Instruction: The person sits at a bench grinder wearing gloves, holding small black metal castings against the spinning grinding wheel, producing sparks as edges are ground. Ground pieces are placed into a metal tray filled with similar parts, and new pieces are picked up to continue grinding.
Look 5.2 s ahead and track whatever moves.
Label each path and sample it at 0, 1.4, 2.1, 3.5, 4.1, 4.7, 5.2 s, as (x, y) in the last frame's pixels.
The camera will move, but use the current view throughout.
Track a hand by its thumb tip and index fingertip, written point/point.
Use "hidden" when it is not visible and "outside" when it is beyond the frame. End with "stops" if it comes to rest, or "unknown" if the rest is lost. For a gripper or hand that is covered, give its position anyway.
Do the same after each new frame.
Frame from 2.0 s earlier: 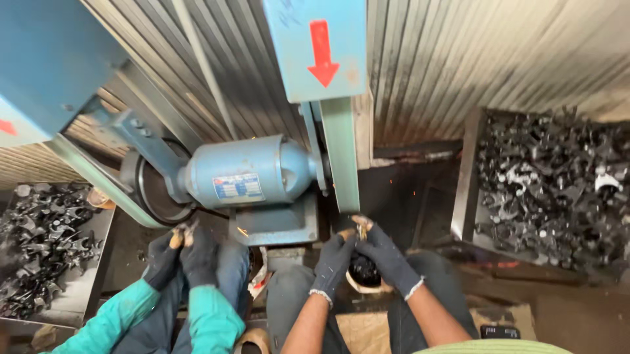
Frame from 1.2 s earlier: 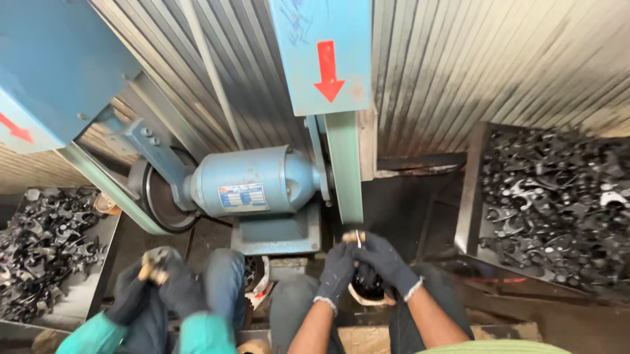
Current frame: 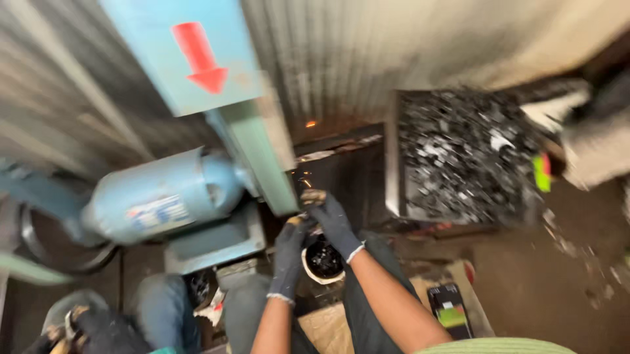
small black metal casting: (307, 209) (325, 238) (325, 249) (293, 221) (309, 228) (304, 224) (312, 224)
left hand: (303, 225)/(310, 221) (317, 238)/(318, 235) (325, 260)/(319, 236) (288, 226)/(289, 229) (300, 232)/(298, 223) (297, 226)/(296, 242) (303, 238)/(300, 225)
right hand: (310, 208)/(308, 196) (330, 246)/(337, 235) (326, 256)/(331, 254) (301, 224)/(297, 224) (313, 234)/(310, 232) (308, 224)/(305, 224) (312, 232)/(305, 229)

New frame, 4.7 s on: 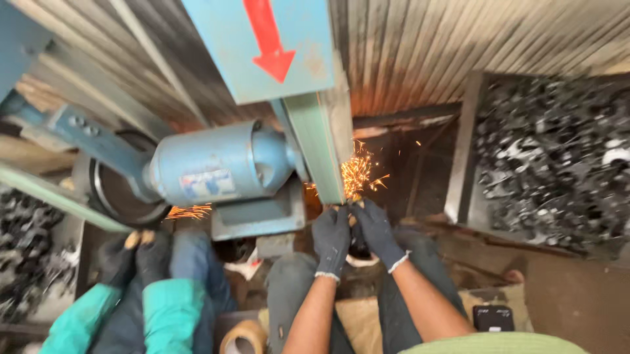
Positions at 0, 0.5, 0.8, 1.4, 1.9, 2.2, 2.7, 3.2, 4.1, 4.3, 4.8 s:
small black metal casting: (349, 208) (360, 213) (347, 218) (335, 208) (350, 199) (355, 198) (356, 227) (340, 207) (339, 205) (349, 204) (340, 212)
left hand: (343, 210)/(338, 224) (347, 226)/(347, 212) (333, 223)/(333, 211) (331, 210)/(329, 218) (343, 205)/(341, 210) (356, 201)/(355, 211) (348, 228)/(348, 217) (333, 209)/(339, 214) (333, 210)/(336, 212) (339, 211)/(337, 205) (335, 219)/(344, 218)
right hand: (354, 210)/(351, 208) (358, 221)/(351, 216) (353, 225)/(351, 229) (344, 206)/(342, 205) (358, 197)/(351, 198) (368, 193)/(364, 192) (354, 242)/(352, 210) (336, 217)/(328, 209) (337, 208)/(333, 207) (341, 220)/(337, 202) (338, 225)/(330, 215)

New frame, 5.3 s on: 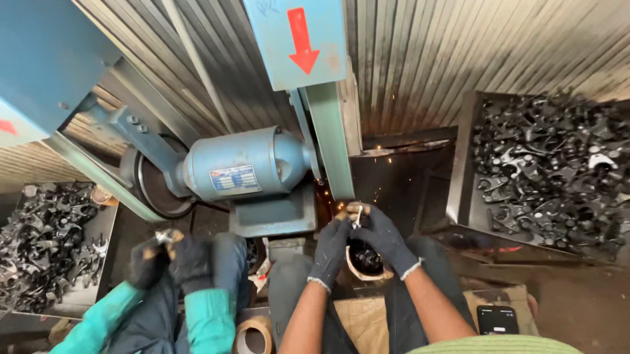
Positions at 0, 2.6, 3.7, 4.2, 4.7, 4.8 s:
left hand: (346, 228)/(352, 229) (378, 251)/(377, 233) (360, 206)/(362, 208) (344, 211)/(345, 218) (363, 224)/(363, 211) (357, 219)/(358, 209)
right hand: (355, 229)/(353, 211) (329, 238)/(327, 228) (373, 207)/(369, 204) (359, 208)/(354, 211) (373, 226)/(372, 218) (371, 224)/(369, 220)

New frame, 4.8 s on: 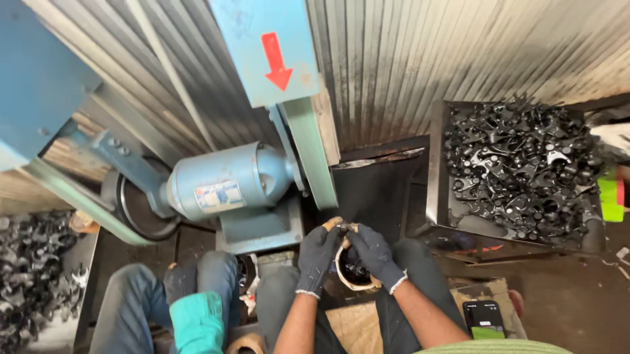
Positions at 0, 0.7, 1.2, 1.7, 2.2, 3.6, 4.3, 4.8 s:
small black metal casting: (345, 227) (346, 217) (337, 233) (331, 219) (348, 216) (335, 222) (337, 221) (332, 224)
left hand: (337, 229)/(338, 220) (340, 217)/(337, 226) (330, 230)/(327, 237) (329, 225)/(330, 227) (345, 222)/(344, 227) (330, 229)/(336, 229) (328, 222)/(328, 225) (330, 230)/(338, 234)
right hand: (352, 234)/(350, 230) (350, 218)/(346, 218) (347, 229)/(346, 235) (341, 220)/(341, 220) (352, 209)/(349, 210) (333, 232)/(324, 224) (334, 235)/(329, 218) (331, 223)/(328, 226)

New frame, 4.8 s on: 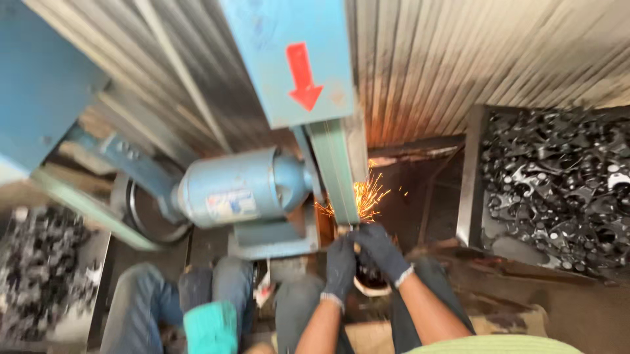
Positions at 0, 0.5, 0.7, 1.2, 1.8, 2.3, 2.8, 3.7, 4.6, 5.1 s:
small black metal casting: (350, 232) (367, 237) (363, 234) (366, 218) hidden hidden hidden hidden hidden hidden
small black metal casting: hidden hidden hidden hidden hidden (487, 236) (378, 279) (353, 244) (349, 235) (368, 240)
left hand: (348, 239)/(356, 242) (363, 244)/(359, 256) (363, 243)/(366, 243) (365, 233)/(371, 235) (387, 275)/(384, 265) (397, 313)/(400, 299) (382, 286)/(382, 269) (345, 249)/(340, 253) (342, 236)/(339, 232) (365, 246)/(356, 248)
right hand: (350, 232)/(346, 235) (371, 241)/(368, 226) (373, 239)/(369, 228) (372, 210)/(365, 206) (481, 237)/(499, 221) (482, 242)/(482, 230) (384, 276)/(387, 268) (358, 245)/(354, 246) (355, 236)/(349, 236) (376, 248)/(373, 238)

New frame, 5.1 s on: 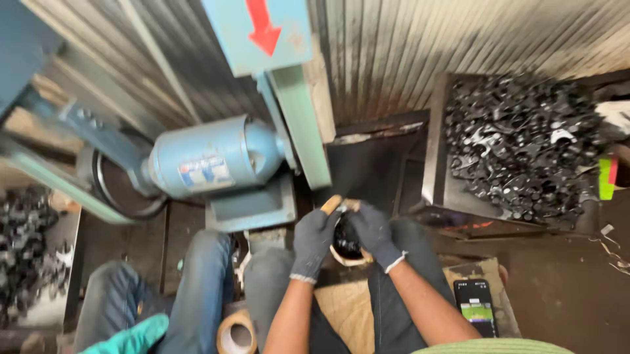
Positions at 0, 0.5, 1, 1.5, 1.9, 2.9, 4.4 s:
small black metal casting: (343, 207) (325, 203) (331, 208) (322, 219) (323, 209) (344, 200) (334, 234)
left hand: (339, 213)/(331, 216) (321, 207)/(323, 216) (329, 218)/(324, 206) (312, 227)/(315, 216) (320, 218)/(314, 227) (343, 211)/(336, 211) (326, 233)/(335, 236)
right hand: (350, 214)/(347, 206) (335, 203)/(332, 205) (337, 212)/(333, 213) (333, 220)/(335, 220) (330, 211)/(330, 216) (356, 201)/(350, 199) (332, 248)/(324, 230)

